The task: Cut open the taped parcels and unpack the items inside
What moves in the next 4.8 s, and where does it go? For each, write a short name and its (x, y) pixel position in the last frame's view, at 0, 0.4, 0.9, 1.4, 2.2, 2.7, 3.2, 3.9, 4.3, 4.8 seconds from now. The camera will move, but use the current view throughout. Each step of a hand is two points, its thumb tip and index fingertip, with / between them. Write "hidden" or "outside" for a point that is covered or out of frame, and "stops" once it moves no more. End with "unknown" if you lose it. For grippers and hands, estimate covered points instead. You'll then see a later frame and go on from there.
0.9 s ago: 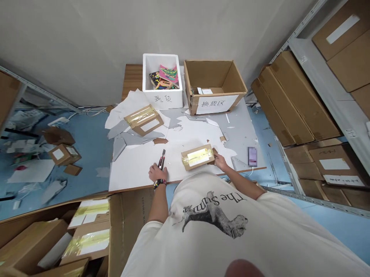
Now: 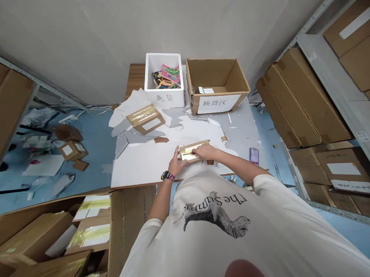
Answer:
red and black utility knife: (197, 152) (196, 153) (220, 148) (219, 150) (220, 148) (225, 149) (226, 153) (230, 146) (194, 146) (178, 161)
left hand: (188, 160)/(178, 145) (189, 162)/(183, 147) (188, 163)/(183, 148) (204, 150)/(207, 143) (202, 145)/(204, 144) (208, 161)/(208, 150) (209, 157)/(206, 150) (211, 157)/(209, 148) (196, 150)/(193, 144) (177, 163)/(178, 160)
right hand: (195, 155)/(193, 152) (197, 155)/(197, 153) (223, 149)/(220, 149) (224, 153)/(217, 147) (221, 152)/(215, 145) (225, 148)/(222, 146) (225, 150)/(221, 151) (231, 142)/(227, 143) (202, 155)/(197, 154) (195, 161)/(194, 158)

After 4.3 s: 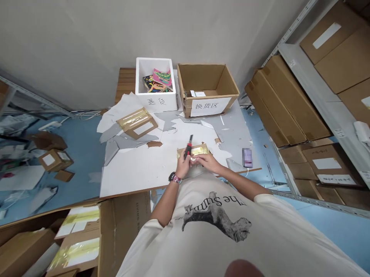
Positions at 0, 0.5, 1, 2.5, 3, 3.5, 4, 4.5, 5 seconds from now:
red and black utility knife: (188, 148) (172, 165) (171, 167) (173, 171) (175, 167) (155, 163) (154, 167) stops
left hand: (190, 153)/(187, 147) (171, 167)/(172, 164) (171, 167)/(173, 166) (174, 176)/(176, 167) (174, 172)/(176, 164) (155, 168)/(152, 162) (189, 161)/(190, 157) (194, 164)/(194, 166) (184, 165)/(185, 162)
right hand: (196, 158)/(191, 157) (189, 164)/(189, 161) (190, 162)/(189, 163) (193, 155)/(185, 153) (192, 155)/(185, 151) (192, 151)/(188, 149) (202, 161)/(198, 151) (203, 166)/(200, 164) (202, 159)/(202, 157)

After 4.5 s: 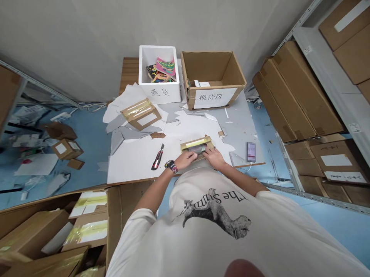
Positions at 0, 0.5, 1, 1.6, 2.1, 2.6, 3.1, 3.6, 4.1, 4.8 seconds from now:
small taped cardboard parcel: (197, 148) (195, 150) (195, 144) (195, 143) (189, 133) (188, 121) (189, 126) stops
small green product box: (198, 150) (198, 150) (193, 148) (193, 150) (190, 138) (200, 145) (199, 151) stops
left hand: (196, 156)/(197, 158) (187, 156)/(188, 153) (194, 160)/(186, 139) (194, 159)/(185, 141) (188, 151)/(180, 131) (185, 136)/(187, 126) (197, 154)/(199, 146) (199, 149)/(198, 146) (201, 152)/(199, 143) (202, 153)/(198, 141)
right hand: (205, 158)/(202, 156) (205, 151)/(205, 149) (200, 149)/(195, 145) (195, 154)/(188, 148) (194, 146)/(192, 133) (200, 151)/(200, 139) (202, 155)/(202, 149) (214, 134)/(210, 129) (202, 141)/(197, 140) (198, 149)/(199, 147)

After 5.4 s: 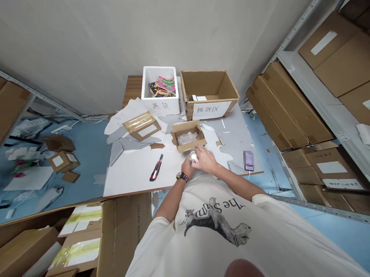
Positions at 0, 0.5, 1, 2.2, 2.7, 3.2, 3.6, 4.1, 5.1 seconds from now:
small green product box: (193, 158) (197, 162) (197, 162) (197, 162) (196, 163) (197, 161) (198, 162) (205, 162) (207, 96)
pink bottle: (194, 156) (203, 137) (195, 142) (199, 149) (201, 154) (199, 157) hidden hidden hidden
left hand: (196, 163)/(194, 155) (187, 159)/(185, 151) (184, 154)/(183, 144) (192, 160)/(189, 148) (198, 166)/(195, 157) (196, 165)/(193, 157) (200, 167)/(198, 155) (204, 167)/(203, 158) (208, 103)/(204, 97)
right hand: (195, 160)/(194, 154) (216, 128)/(214, 121) (206, 133)/(201, 117) (208, 142)/(206, 129) (207, 150)/(203, 140) (199, 159)/(193, 153) (201, 163)/(193, 159) (205, 167)/(205, 150) (209, 100)/(204, 92)

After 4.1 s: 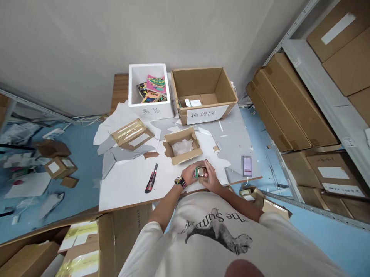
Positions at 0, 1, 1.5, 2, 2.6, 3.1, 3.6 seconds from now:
small taped cardboard parcel: (183, 146) (183, 146) (183, 146) (184, 147) (236, 165) (334, 260) (321, 262)
small green product box: (201, 172) (202, 99) (206, 106) (206, 106) hidden hidden hidden
left hand: (200, 177)/(200, 167) (204, 107)/(199, 99) (166, 114)/(161, 108) unknown
right hand: (201, 179)/(201, 162) (204, 104)/(199, 95) (209, 118)/(205, 114) (197, 145)/(198, 139) (257, 179)/(258, 170) outside (333, 270)/(326, 257)

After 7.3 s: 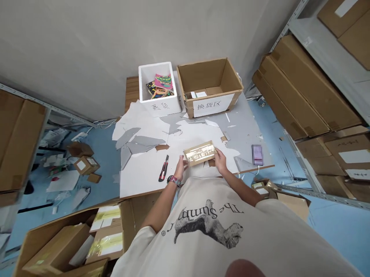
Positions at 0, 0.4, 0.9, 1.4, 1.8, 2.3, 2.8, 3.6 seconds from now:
red and black utility knife: (164, 168) (164, 168) (164, 168) (185, 158) (205, 147) (200, 157) (207, 152) (225, 153)
right hand: (214, 154)/(212, 151) (209, 158)/(206, 151) (213, 165)/(211, 160) (226, 158)/(223, 155) (200, 151)/(200, 145) (202, 161)/(195, 158) (209, 157)/(204, 156) (233, 154)/(219, 151)

